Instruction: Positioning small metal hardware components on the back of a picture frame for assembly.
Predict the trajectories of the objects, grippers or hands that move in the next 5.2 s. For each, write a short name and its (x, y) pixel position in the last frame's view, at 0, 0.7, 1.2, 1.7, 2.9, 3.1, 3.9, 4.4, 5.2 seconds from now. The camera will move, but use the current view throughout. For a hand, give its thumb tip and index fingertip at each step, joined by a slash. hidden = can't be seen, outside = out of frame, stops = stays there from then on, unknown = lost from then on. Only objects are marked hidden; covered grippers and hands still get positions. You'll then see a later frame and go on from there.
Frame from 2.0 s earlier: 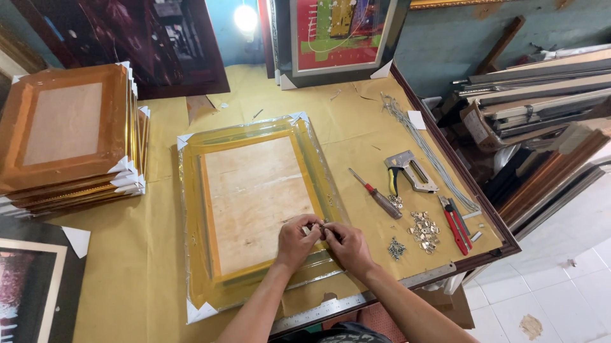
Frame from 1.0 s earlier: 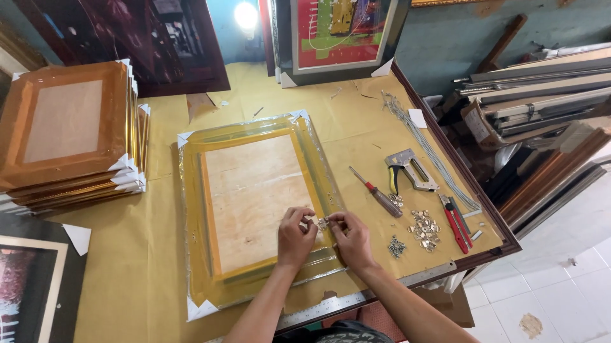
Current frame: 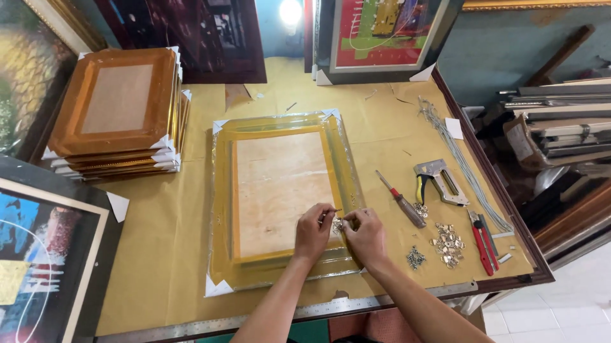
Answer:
small metal hanger clip: (337, 211) (340, 213) (341, 217) (343, 218) (344, 220) (345, 221) (329, 211) (334, 214) (337, 218)
left hand: (333, 213)/(334, 211) (335, 216)/(336, 215) (338, 218)/(338, 217) (339, 219)/(339, 218) (342, 221)/(340, 220) (344, 225)/(340, 224) (325, 212)/(325, 211) (329, 215)/(328, 214) (332, 218)/(332, 217)
right hand: (344, 224)/(345, 221) (351, 221)/(350, 215) (350, 219)/(345, 206) (347, 224)/(345, 209) (345, 222)/(345, 212) (348, 224)/(352, 225) (334, 229)/(336, 224) (347, 220)/(348, 219) (343, 222)/(342, 218)

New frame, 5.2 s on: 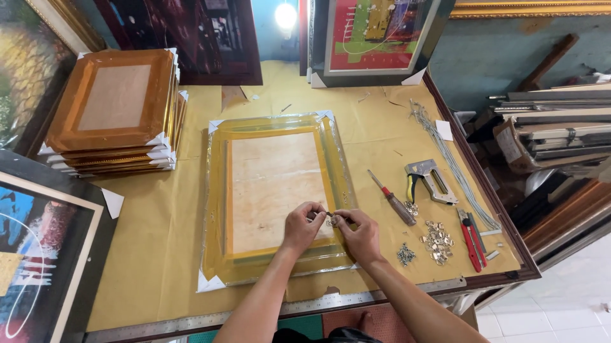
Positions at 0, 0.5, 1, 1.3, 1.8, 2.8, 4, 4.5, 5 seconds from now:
right hand: (335, 218)/(334, 213) (339, 221)/(331, 212) (335, 218)/(335, 215) (331, 219)/(330, 215) (334, 217)/(333, 211) (326, 227)/(326, 222) (334, 219)/(336, 206) (336, 218)/(337, 204) (339, 217)/(342, 208)

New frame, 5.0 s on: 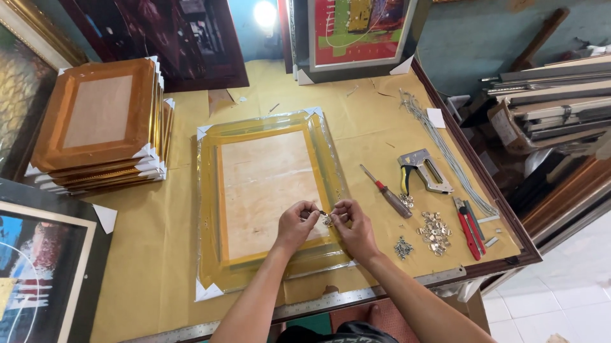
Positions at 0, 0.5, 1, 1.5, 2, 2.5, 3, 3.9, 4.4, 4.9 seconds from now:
left hand: (318, 213)/(317, 211) (320, 214)/(321, 212) (321, 215)/(320, 213) (322, 216)/(321, 211) (322, 216)/(320, 210) (326, 224)/(320, 212) (321, 215)/(320, 212) (320, 213)/(321, 208) (324, 216)/(325, 213) (317, 216)/(315, 215)
right hand: (332, 217)/(334, 207) (329, 217)/(334, 208) (327, 219)/(320, 210) (324, 220)/(323, 215) (324, 220)/(322, 216) (326, 219)/(325, 218) (326, 218)/(325, 217) (327, 216)/(328, 216) (327, 216)/(327, 217) (340, 208)/(336, 206)

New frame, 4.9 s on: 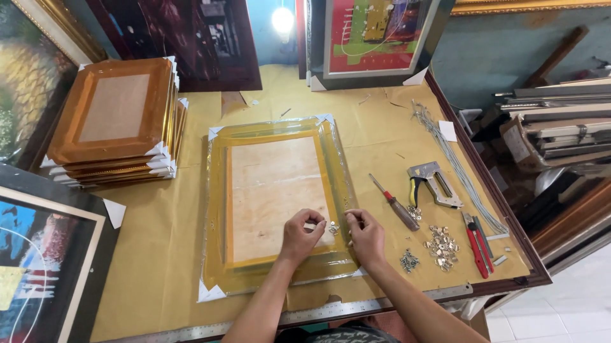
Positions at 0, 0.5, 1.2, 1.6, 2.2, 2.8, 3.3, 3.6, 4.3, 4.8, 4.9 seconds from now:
small metal hanger clip: (328, 224) (322, 227) (318, 214) (320, 218) stops
left hand: (325, 223)/(322, 221) (317, 230)/(322, 229) (312, 218)/(313, 219) (315, 219)/(316, 219) (319, 221)/(317, 221) stops
right hand: (349, 216)/(345, 214) (334, 228)/(334, 228) (333, 217)/(325, 211) (329, 224)/(334, 226) (325, 222)/(322, 212) (323, 226)/(322, 215) (325, 226)/(324, 216) (325, 223)/(324, 218) (325, 223)/(325, 222) (326, 222)/(327, 226) (326, 222)/(328, 226)

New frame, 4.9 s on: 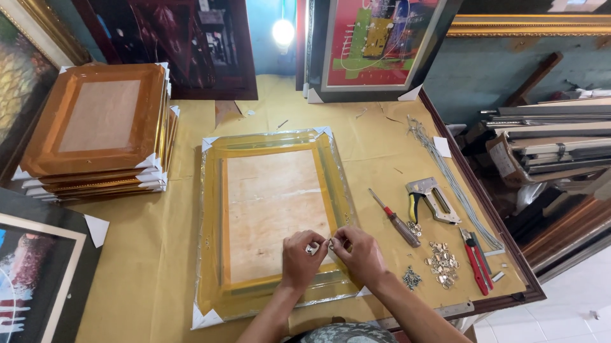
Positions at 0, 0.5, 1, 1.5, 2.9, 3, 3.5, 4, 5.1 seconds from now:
small metal hanger clip: (329, 240) (327, 236) (329, 238) (319, 233) (320, 238) stops
left hand: (328, 242)/(323, 247) (323, 237)/(323, 242) (327, 241)/(324, 245) (313, 235)/(311, 244) (316, 240)/(317, 242) stops
right hand: (335, 241)/(337, 245) (330, 238)/(332, 244) (331, 241)/(331, 242) (330, 249)/(333, 243) (324, 239)/(323, 222) (326, 237)/(324, 222) (337, 249)/(340, 248) (333, 248)/(338, 247) (333, 242)/(331, 236)

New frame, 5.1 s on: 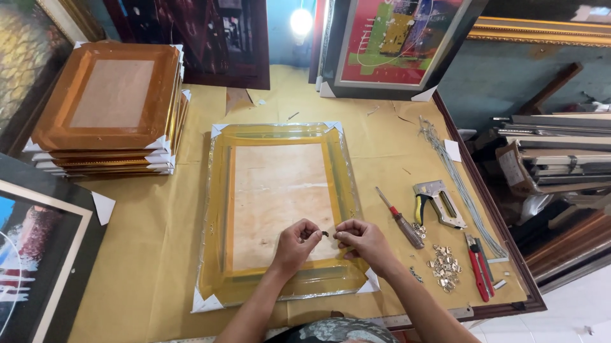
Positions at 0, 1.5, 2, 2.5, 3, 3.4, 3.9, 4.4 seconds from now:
small metal hanger clip: (325, 233) (326, 237) (328, 239) (326, 235) (330, 234) (334, 235) (378, 262) (416, 255)
left hand: (321, 234)/(320, 236) (325, 237)/(324, 238) (332, 246)/(322, 241) (324, 238)/(323, 237) (331, 242)/(328, 237) (331, 237)/(331, 235) (378, 265)/(377, 264) (415, 258)/(414, 259)
right hand: (337, 237)/(336, 231) (329, 237)/(325, 235) (330, 238)/(327, 237) (330, 234)/(326, 234) (334, 232)/(333, 234) (337, 240)/(335, 240) (433, 258)/(430, 253) (429, 262)/(424, 256)

